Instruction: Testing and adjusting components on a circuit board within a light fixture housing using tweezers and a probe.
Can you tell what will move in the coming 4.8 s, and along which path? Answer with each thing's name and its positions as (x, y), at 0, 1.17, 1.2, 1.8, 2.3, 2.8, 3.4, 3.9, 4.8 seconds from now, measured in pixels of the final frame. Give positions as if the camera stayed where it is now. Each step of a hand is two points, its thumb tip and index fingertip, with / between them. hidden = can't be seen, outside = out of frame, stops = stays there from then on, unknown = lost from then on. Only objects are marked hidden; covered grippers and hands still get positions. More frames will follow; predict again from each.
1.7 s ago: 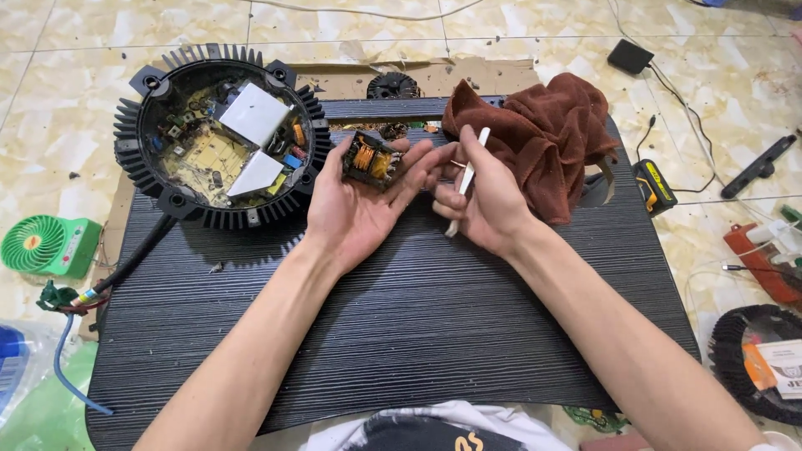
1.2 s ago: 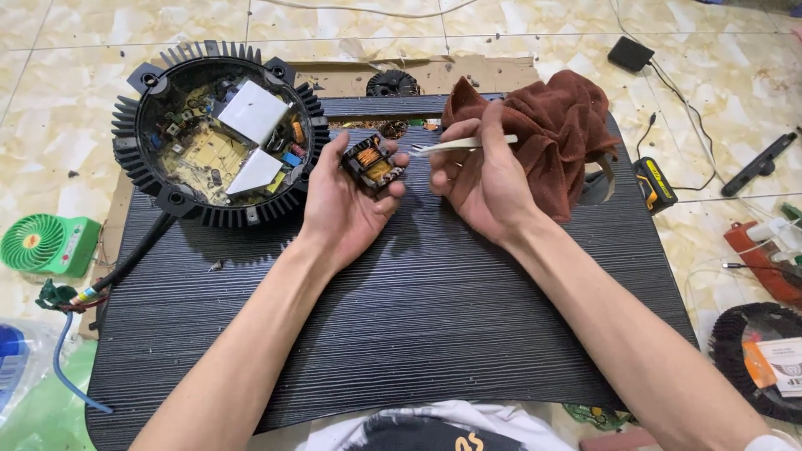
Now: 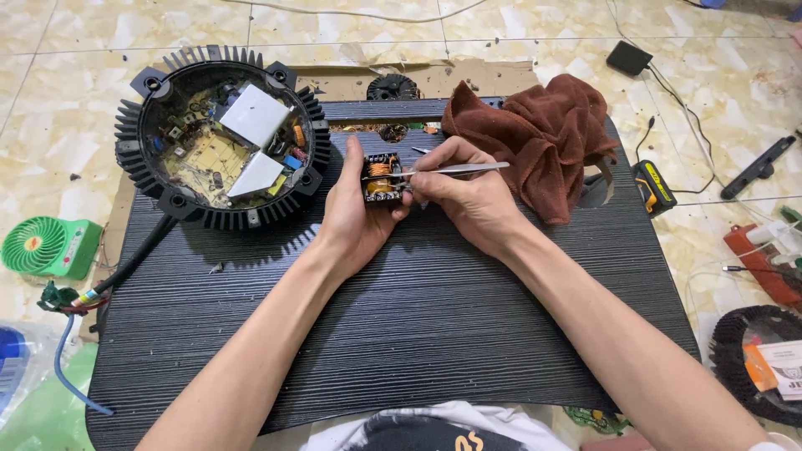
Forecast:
small copper-wound transformer: (382, 177) (378, 170) (379, 169) (377, 168) (380, 168) (386, 161) (398, 179) (407, 171) (407, 184)
metal tweezers: (451, 169) (452, 165) (455, 165) (453, 170) (453, 173) (459, 163) (475, 170) (453, 155) (478, 181)
left hand: (340, 133)/(398, 164) (333, 135)/(386, 145) (332, 135)/(385, 143) (335, 139)/(386, 149) (341, 145)/(390, 150) (348, 138)/(380, 135) (378, 142)/(369, 167) (398, 127)/(388, 166) (426, 191)/(421, 161)
right hand: (407, 181)/(421, 167) (423, 163)/(429, 159) (422, 163)/(429, 159) (415, 172)/(423, 163) (407, 175)/(420, 166) (424, 155)/(431, 151) (471, 122)/(467, 179) (396, 194)/(414, 163) (505, 113)/(457, 176)

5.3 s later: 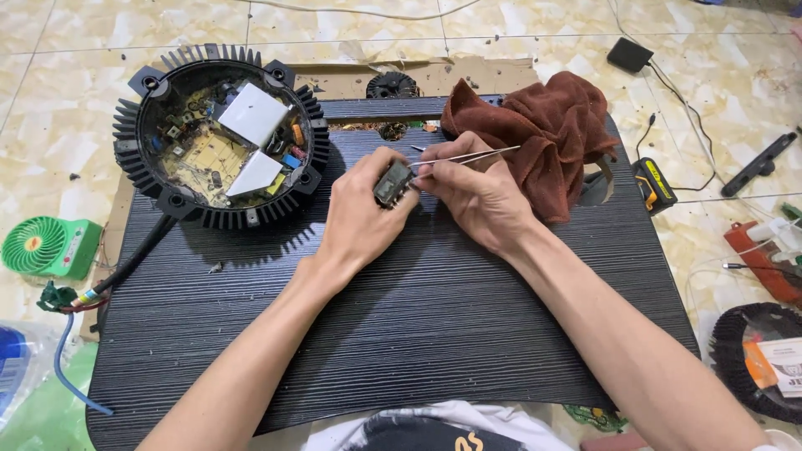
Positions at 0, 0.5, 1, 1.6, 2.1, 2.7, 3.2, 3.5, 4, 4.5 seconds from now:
metal tweezers: (465, 157) (467, 178) (474, 174) (464, 178) (455, 182) (453, 182) (459, 183) (463, 180) (459, 188) (461, 180)
left hand: (416, 189)/(410, 167) (412, 182)/(403, 175) (412, 179)/(403, 174) (410, 184)/(401, 176) (408, 190)/(399, 176) (406, 188)/(401, 177) (408, 187)/(400, 176) (409, 186)/(401, 177) (405, 191)/(400, 179) (408, 189)/(385, 159)
right hand: (435, 167)/(444, 157) (410, 172)/(438, 179) (422, 161)/(447, 172) (405, 173)/(433, 180) (396, 181)/(423, 183) (393, 182)/(422, 188) (397, 183)/(425, 194) (403, 178)/(428, 187) (396, 187)/(423, 193) (408, 180)/(416, 140)

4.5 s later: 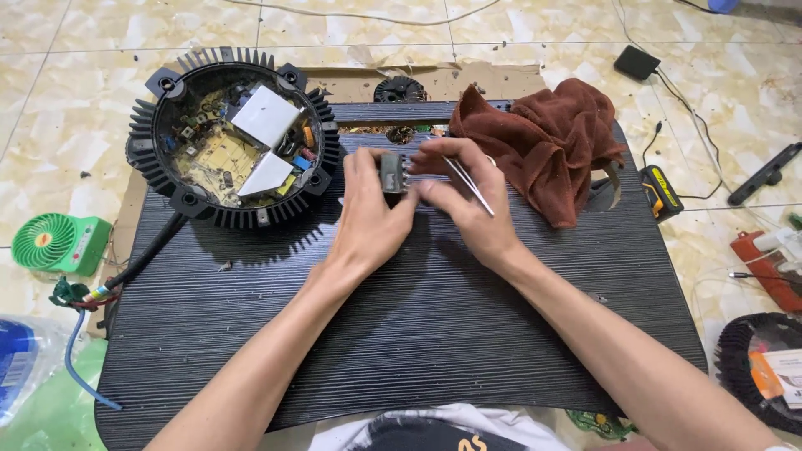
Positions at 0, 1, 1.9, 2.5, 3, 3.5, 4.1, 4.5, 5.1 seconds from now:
small copper-wound transformer: (392, 173) (415, 149) (513, 148) (505, 142) (506, 137) (501, 140) (471, 142) (415, 162) (417, 160)
metal tweezers: (469, 184) (461, 166) (537, 166) (525, 156) (521, 152) (514, 159) (494, 162) (442, 173) (444, 171)
small silver scissors: hidden hidden (480, 173) (471, 168) (464, 180) (474, 187) stops
brown cloth: (546, 138) (546, 138) (581, 126) (578, 127) (576, 127) (573, 128) (557, 137) stops
left hand: (415, 192)/(393, 162) (422, 185)/(397, 122) (468, 157)/(487, 136) (464, 172)/(473, 137) (446, 175)/(452, 176) (421, 181)/(436, 166) (411, 188)/(415, 175) (304, 148)/(348, 176) (386, 172)/(372, 167)
right hand: (416, 183)/(425, 144) (405, 180)/(438, 117) (493, 168)/(529, 120) (484, 165)/(517, 115) (490, 163)/(513, 112) (495, 166)/(509, 110) (456, 156)/(477, 111) (400, 181)/(416, 134) (412, 184)/(418, 129)

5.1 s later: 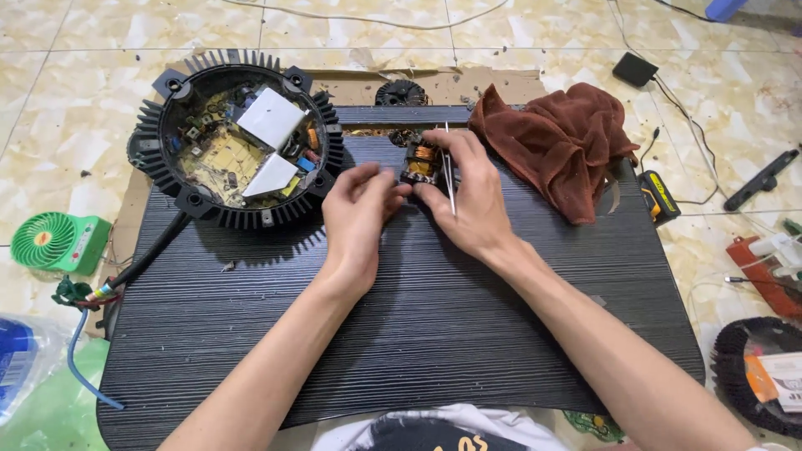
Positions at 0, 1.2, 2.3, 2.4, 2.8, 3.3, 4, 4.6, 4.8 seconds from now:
small copper-wound transformer: (421, 162) (436, 179) (447, 181) stops
metal tweezers: (449, 173) (553, 146) (551, 151) (550, 152) (556, 147) (542, 179) (519, 155) (533, 160) (534, 161)
red-handled pliers: hidden (504, 141) (518, 160) (517, 160) (507, 139) (481, 172) (461, 165) stops
brown cloth: (559, 142) (585, 110) (594, 107) (594, 105) (592, 106) (584, 125) stops
left hand: (391, 173)/(377, 168) (425, 185)/(426, 168) (487, 144)/(498, 130) (485, 147)/(496, 128) (486, 134)/(476, 124) (459, 174)/(453, 157) (435, 172)/(431, 157) (443, 167)/(441, 148) (436, 169)/(433, 153)
right hand: (417, 185)/(424, 131) (544, 121)/(540, 112) (546, 127)/(541, 120) (545, 126)/(539, 119) (553, 124)/(548, 113) (534, 140)/(519, 142) (500, 140)/(480, 132) (488, 139)/(487, 123) (512, 123)/(496, 122)

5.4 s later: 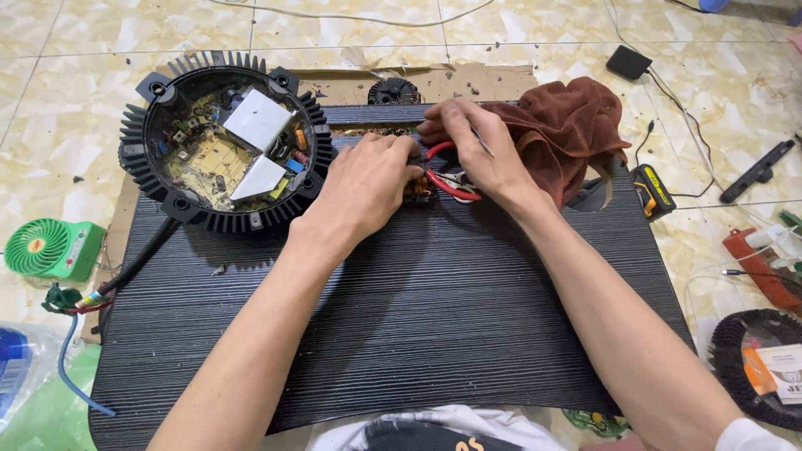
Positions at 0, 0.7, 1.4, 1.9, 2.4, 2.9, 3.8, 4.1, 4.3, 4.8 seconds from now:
small copper-wound transformer: (417, 190) (416, 189) (414, 188) (416, 190) (411, 184) (424, 163) (473, 141) stops
metal tweezers: (480, 139) (497, 182) (522, 170) (516, 179) (516, 180) (496, 194) (498, 168) stops
red-handled pliers: (441, 169) (469, 172) (521, 135) (514, 144) (511, 146) (566, 158) stops
left hand: (412, 168)/(408, 155) (447, 158)/(448, 138) (421, 209)/(420, 161) (421, 210)/(423, 162) (423, 202)/(414, 147) (440, 185)/(423, 131) (434, 183)/(441, 175) (436, 182)/(446, 177) (437, 188)/(447, 180) (451, 201)/(459, 183)
right hand: (444, 103)/(421, 116) (451, 172)/(456, 150) (507, 147)/(527, 134) (490, 165)/(519, 154) (484, 168)/(516, 145) (458, 186)/(460, 144) (466, 162)/(478, 143) (470, 163)/(478, 141) stops

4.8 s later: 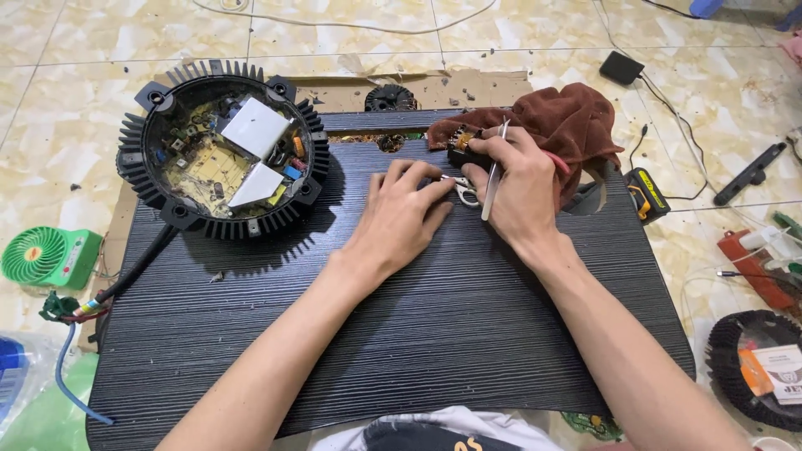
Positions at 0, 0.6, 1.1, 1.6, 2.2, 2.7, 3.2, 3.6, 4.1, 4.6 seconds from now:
metal tweezers: (494, 174) (488, 172) (478, 178) (347, 155) (341, 153) (403, 176) (465, 191) (459, 174) (457, 155) (437, 218)
small silver scissors: (464, 188) (451, 170) (443, 178) stops
round black finned light housing with circuit board: (223, 150) (223, 150) (223, 150) (222, 152) (230, 156) (301, 158) (366, 165) (361, 173) (362, 175) (350, 168)
left hand: (445, 206)/(453, 188) (458, 208)/(455, 170) (418, 194)/(423, 183) (270, 192)/(265, 192) (186, 175)/(111, 167) (241, 172)/(203, 150) (311, 178)/(280, 150) (316, 170)/(275, 179) (321, 166)/(304, 148) (311, 181)/(276, 173)
right hand: (466, 168)/(470, 149) (461, 160)/(468, 147) (455, 147)/(458, 140) (299, 136)/(326, 124) (300, 130)/(325, 118) (367, 147)/(387, 138) (434, 166)/(455, 152) (428, 143)/(440, 124) (429, 122)/(419, 107) (407, 196)/(424, 185)

